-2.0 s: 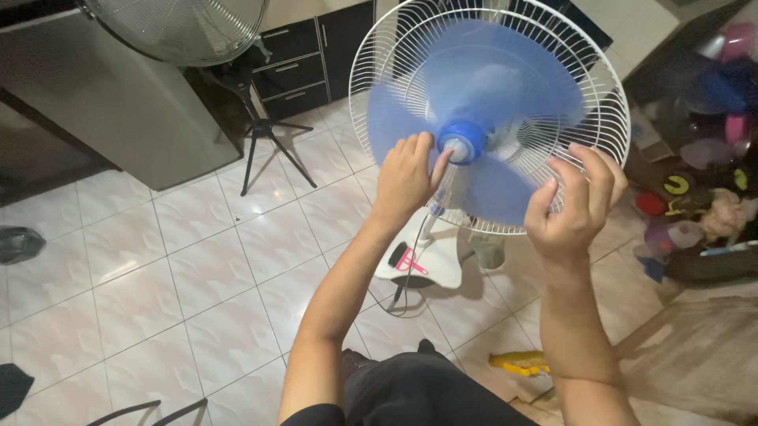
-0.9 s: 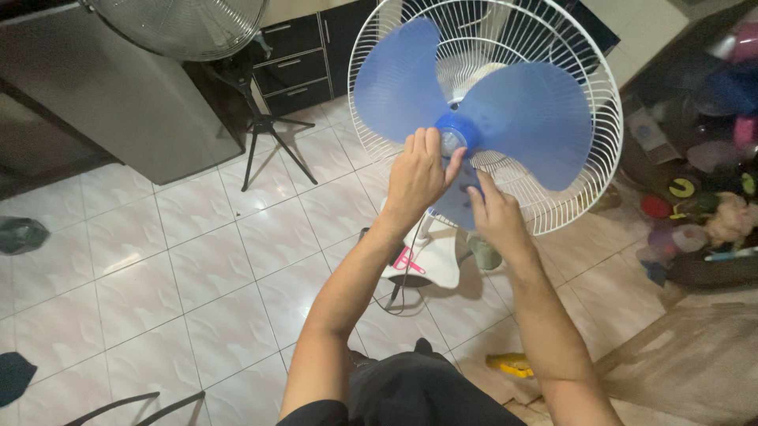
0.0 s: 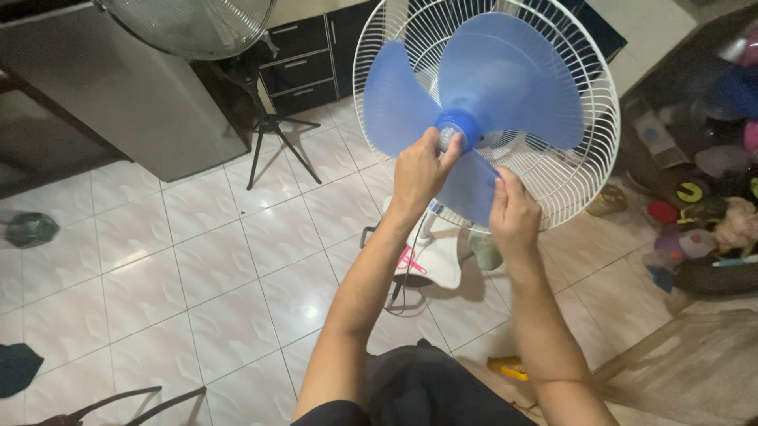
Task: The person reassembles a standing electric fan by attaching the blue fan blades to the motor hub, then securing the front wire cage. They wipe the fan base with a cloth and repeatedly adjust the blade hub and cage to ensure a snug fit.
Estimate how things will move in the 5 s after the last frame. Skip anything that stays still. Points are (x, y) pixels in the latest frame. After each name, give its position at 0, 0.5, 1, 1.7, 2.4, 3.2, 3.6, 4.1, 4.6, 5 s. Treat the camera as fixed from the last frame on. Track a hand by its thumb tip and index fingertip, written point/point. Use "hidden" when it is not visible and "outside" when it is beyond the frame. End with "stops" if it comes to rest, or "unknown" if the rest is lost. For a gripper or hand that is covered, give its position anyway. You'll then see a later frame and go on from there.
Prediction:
blue three-blade fan propeller: (461, 123) (449, 128) (454, 140) (453, 144) (424, 120) (423, 122) (420, 124) (425, 131) (429, 128) (421, 137)
blue and clear blade hub cap: (451, 137) (442, 140) (446, 153) (459, 163) (440, 150) (434, 147) (417, 136) (433, 156) (441, 155) (429, 158)
white standing fan with wire rear cage: (484, 111) (484, 111) (496, 133) (498, 142) (481, 139) (480, 144) (479, 147) (478, 152) (485, 145) (478, 150)
left hand: (460, 137)/(438, 149) (367, 111)/(344, 84) (386, 76)/(373, 37) (379, 100)/(399, 68) (355, 74)/(378, 39) (358, 75)/(376, 40) (368, 80)/(393, 52) (360, 77)/(383, 45) (364, 67)/(383, 36) (358, 75)/(377, 46)
right hand: (498, 177)/(497, 165) (430, 173)/(446, 166) (430, 162)/(458, 166) (445, 165)/(465, 180) (434, 166)/(454, 178) (453, 166)/(447, 177) (423, 162)/(437, 164) (443, 176)/(448, 186) (453, 173)/(449, 192) (450, 173)/(452, 188)

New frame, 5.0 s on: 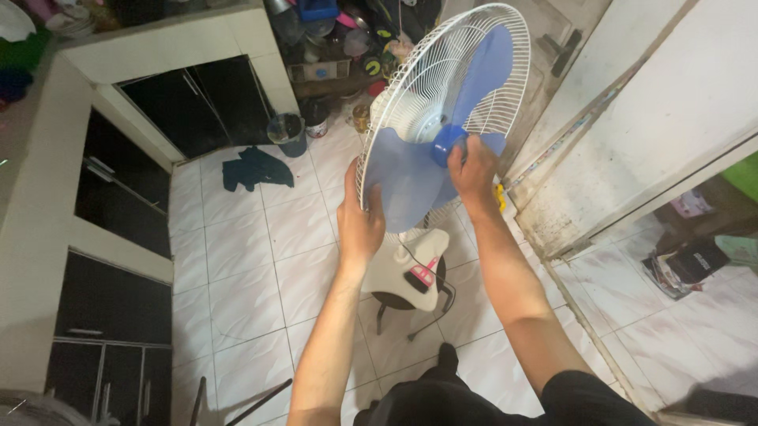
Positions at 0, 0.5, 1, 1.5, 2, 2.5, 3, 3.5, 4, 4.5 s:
blue three-blade fan propeller: (443, 147) (440, 141) (440, 134) (445, 136) (439, 144) (437, 145) (435, 146) (425, 136) (444, 123) (440, 127)
blue and clear blade hub cap: (457, 148) (455, 142) (458, 136) (460, 135) (452, 149) (452, 145) (439, 147) (439, 147) (456, 133) (443, 138)
white standing fan with wire rear cage: (432, 121) (429, 119) (426, 117) (431, 121) (426, 121) (425, 120) (432, 121) (429, 109) (427, 106) (420, 110)
left hand: (374, 187)/(358, 156) (374, 184)/(361, 151) (412, 208)/(382, 196) (435, 215)/(425, 185) (396, 193)/(398, 184) (403, 205)/(397, 183) (384, 225)/(382, 202) (345, 172)/(342, 162) (442, 136)/(423, 145) (426, 134)/(412, 158)
right hand: (454, 144)/(463, 147) (455, 135)/(462, 142) (466, 129)/(459, 135) (465, 127)/(453, 144) (438, 147)/(456, 150) (454, 144)/(454, 156) (499, 125)/(525, 100) (520, 125)/(535, 118) (533, 128)/(524, 106) (527, 152)/(523, 125)

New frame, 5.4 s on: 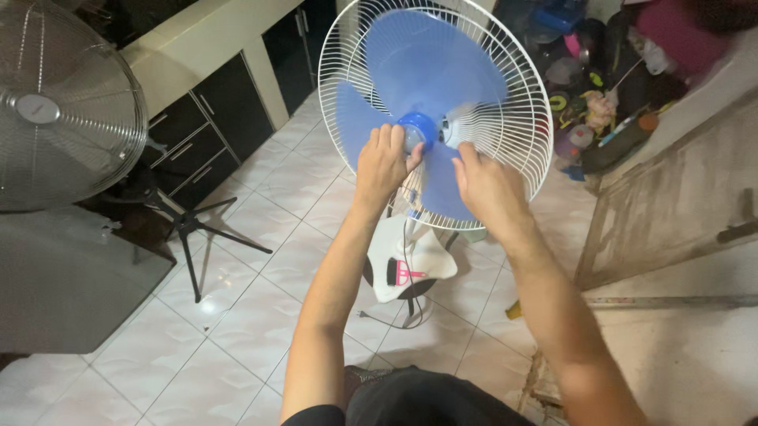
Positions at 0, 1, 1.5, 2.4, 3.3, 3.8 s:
blue three-blade fan propeller: (419, 127) (410, 129) (410, 134) (392, 143) (409, 150) (408, 134)
blue and clear blade hub cap: (411, 137) (403, 139) (397, 144) (414, 160) (404, 155) (415, 147)
white standing fan with wire rear cage: (435, 114) (435, 114) (437, 120) (414, 124) (419, 131) (424, 114)
left hand: (423, 143)/(400, 138) (354, 119)/(338, 107) (316, 63)/(295, 18) (368, 103)/(362, 49) (330, 188)/(342, 172) (322, 144)/(330, 127)
right hand: (453, 161)/(458, 148) (446, 193)/(449, 184) (398, 159)/(407, 163) (421, 160)/(427, 170) (418, 157)/(434, 161) (415, 145)/(438, 163)

